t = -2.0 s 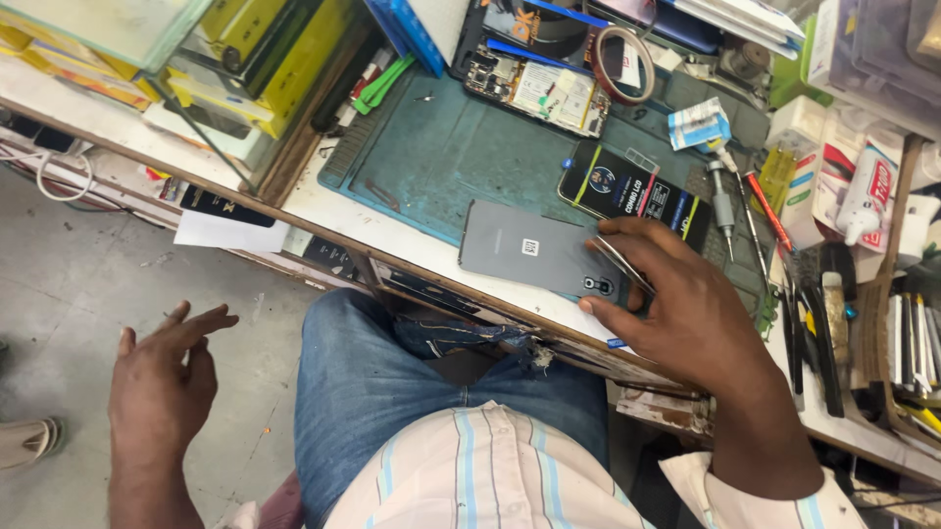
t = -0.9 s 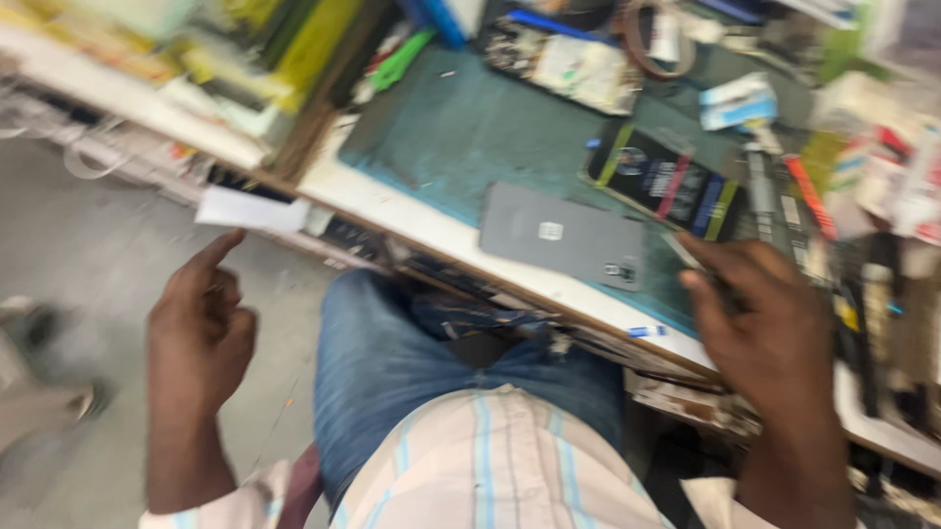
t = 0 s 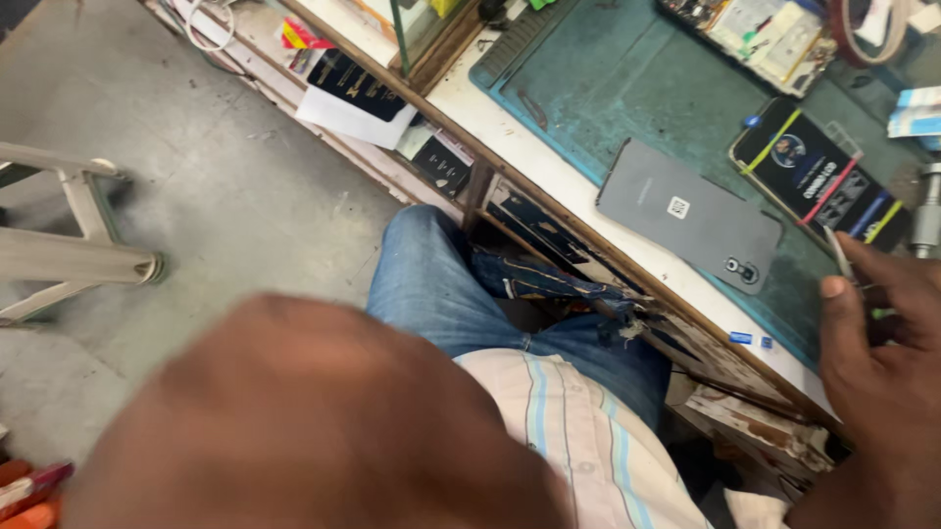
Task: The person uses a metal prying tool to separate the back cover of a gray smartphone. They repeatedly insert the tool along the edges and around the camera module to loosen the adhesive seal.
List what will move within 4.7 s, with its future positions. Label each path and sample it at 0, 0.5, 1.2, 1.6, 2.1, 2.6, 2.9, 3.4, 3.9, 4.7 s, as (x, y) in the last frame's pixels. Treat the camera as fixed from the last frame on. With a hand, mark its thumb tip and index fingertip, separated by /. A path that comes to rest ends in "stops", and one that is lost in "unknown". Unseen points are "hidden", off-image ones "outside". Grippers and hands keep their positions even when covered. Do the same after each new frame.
gray smartphone back cover: (688, 216) (688, 216) (688, 216) (708, 209) (701, 213) (703, 210) (701, 210) (700, 208) (706, 207) (697, 197)
metal prying tool: (844, 266) (841, 296) (860, 281) (827, 289) (819, 270) (823, 261) (817, 272) (817, 257) (836, 263) outside
left hand: (357, 306)/(400, 308) (535, 356)/(569, 327) (712, 339)/(750, 270) (759, 277)/(782, 218) (754, 270)/(774, 222) (757, 272)/(774, 225) (753, 269)/(773, 223) (752, 268)/(770, 221) (749, 274)/(764, 217) (734, 260)/(761, 212)
right hand: (832, 287)/(846, 260) (824, 305)/(850, 268) (851, 296)/(875, 250) (820, 295)/(824, 265) (817, 292)/(817, 253) (818, 280)/(825, 249) (816, 292)/(818, 261) (818, 280)/(820, 249) (831, 274)/(844, 241) outside

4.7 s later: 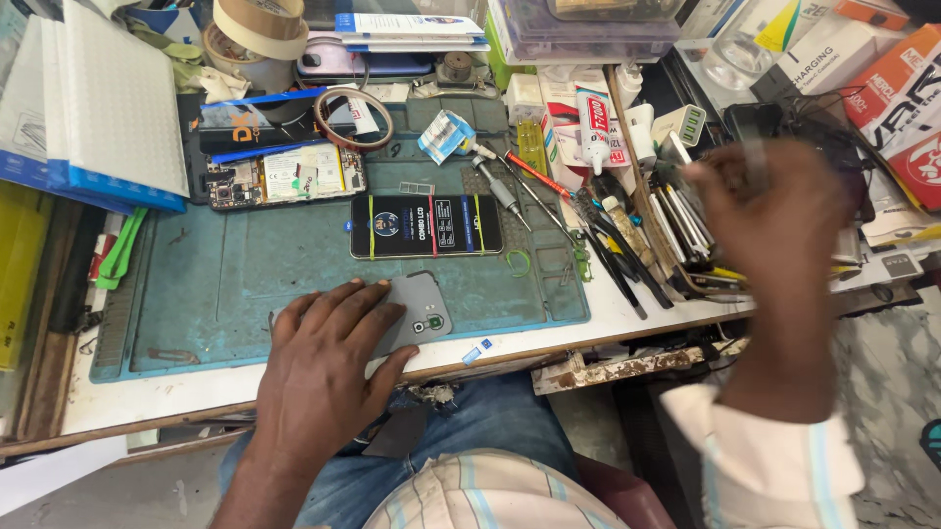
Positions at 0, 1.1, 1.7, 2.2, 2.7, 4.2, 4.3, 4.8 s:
gray smartphone back cover: (363, 317) (364, 313) (376, 317) (374, 321) (360, 337) (341, 351) (339, 353) (348, 355)
metal prying tool: (754, 162) hidden (493, 337) (484, 321) (479, 319) (476, 313) (469, 321) (464, 327)
dark glossy phone: (826, 129) (841, 143) (903, 143) (903, 143) hidden hidden hidden hidden
left hand: (407, 352)/(392, 307) (408, 350)/(394, 307) (416, 355)/(394, 292) (412, 355)/(394, 295) (406, 378)/(398, 317) (396, 394)/(391, 339) (411, 394)/(403, 334) (431, 375)/(411, 325)
right hand: (688, 173)/(713, 168) (780, 167)/(843, 172) (470, 346)/(475, 318) (463, 336)/(473, 310) (463, 324)/(458, 305) (482, 322)/(456, 290) (472, 331)/(455, 300) (472, 343)/(456, 314)

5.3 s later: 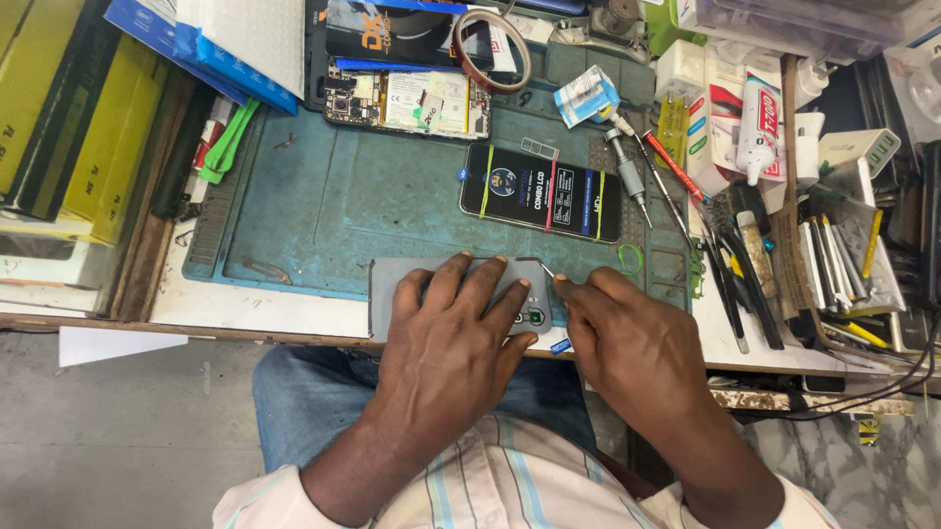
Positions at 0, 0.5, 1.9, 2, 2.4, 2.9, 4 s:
metal prying tool: (559, 281) (575, 287) (581, 298) (582, 299) (588, 298) (587, 293) (570, 294)
left hand: (530, 341)/(520, 285) (530, 343)/(524, 288) (532, 288)/(516, 268) (536, 277)/(536, 242) (524, 273)/(532, 254) (527, 276)/(536, 254) (475, 271)/(501, 259)

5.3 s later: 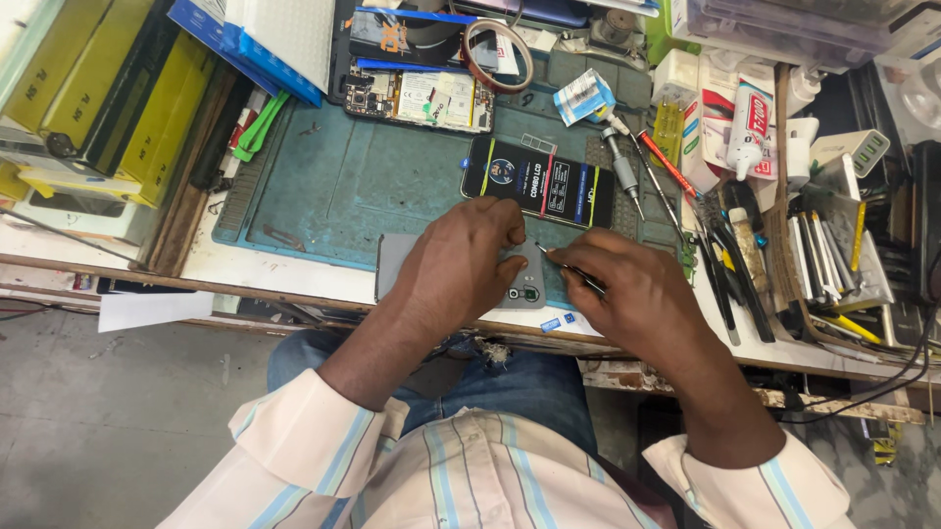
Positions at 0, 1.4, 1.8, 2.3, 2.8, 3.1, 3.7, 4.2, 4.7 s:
left hand: (519, 265)/(508, 237) (512, 239)/(508, 239) (510, 245)/(510, 235) (510, 252)/(514, 226) (515, 238)/(511, 235) (500, 235)/(506, 229) (484, 224)/(490, 223) (476, 173)/(463, 195) (189, 342)/(200, 377)
right hand: (567, 279)/(556, 256) (568, 282)/(557, 259) (563, 276)/(556, 250) (553, 273)/(544, 254) (564, 277)/(557, 255) (564, 272)/(560, 245) (570, 266)/(557, 223) (563, 263)/(550, 229) (543, 270)/(557, 258)

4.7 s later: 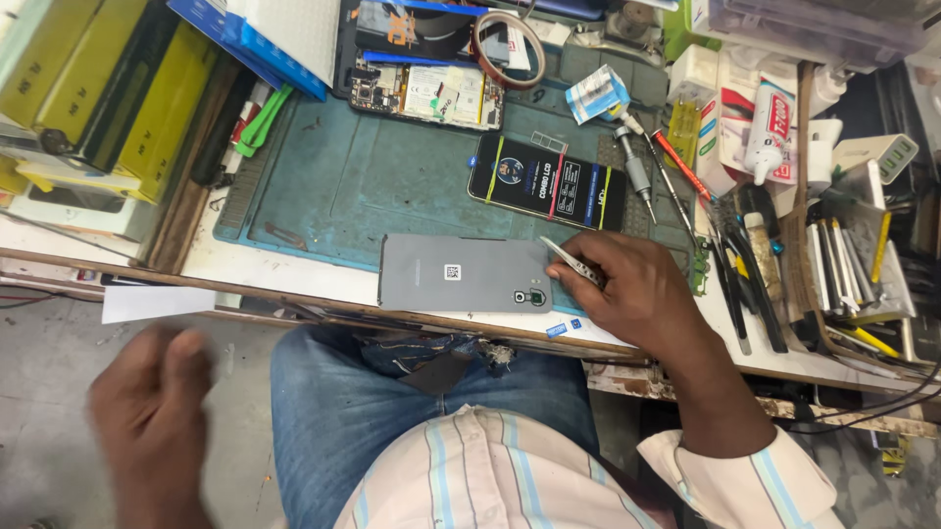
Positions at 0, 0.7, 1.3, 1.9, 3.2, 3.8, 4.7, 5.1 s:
gray smartphone back cover: (465, 273) (465, 273) (452, 264) (445, 263) stops
metal prying tool: (573, 263) (567, 269) (559, 279) (536, 250) (513, 241) (498, 239) (500, 243) (507, 241)
left hand: (197, 335)/(208, 370) (161, 481)/(156, 500) (390, 367)/(371, 325) (491, 345)/(466, 263) (505, 343)/(467, 264) (500, 343)/(465, 260) (501, 327)/(462, 261) (480, 239)/(476, 229)
right hand: (552, 270)/(566, 258) (549, 277)/(571, 267) (536, 303)/(526, 265) (532, 259)/(514, 232) (526, 252)/(512, 239) (509, 247)/(497, 234) (509, 252)/(501, 238) (515, 248)/(506, 234)

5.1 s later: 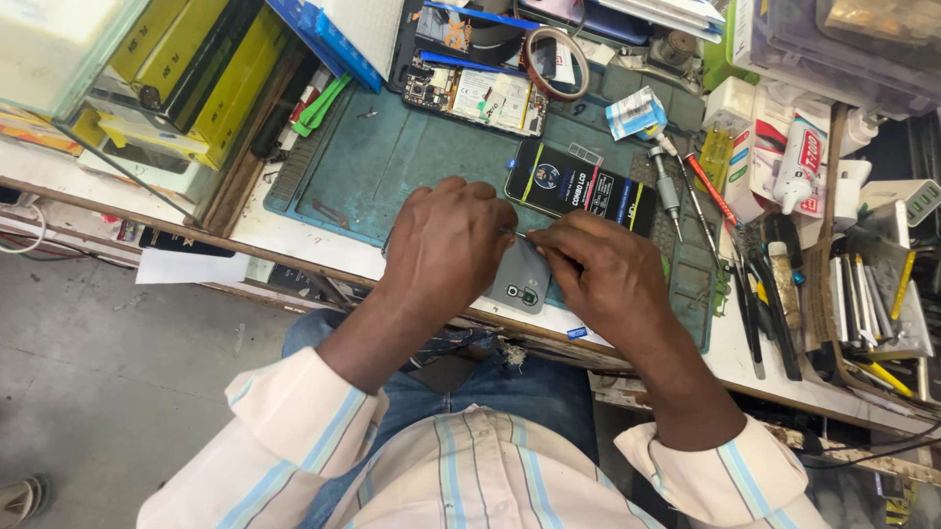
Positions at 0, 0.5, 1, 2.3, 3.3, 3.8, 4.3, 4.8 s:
metal prying tool: (535, 241) (568, 248) (553, 258) (526, 236) (537, 240) (551, 256) (546, 258) (538, 241)
left hand: (510, 236)/(506, 226) (512, 233)/(507, 229) (499, 220)/(504, 209) (459, 327)/(457, 246) (505, 235)/(499, 218) (506, 222)/(510, 211) (408, 155)/(411, 154) (434, 295)/(427, 241)

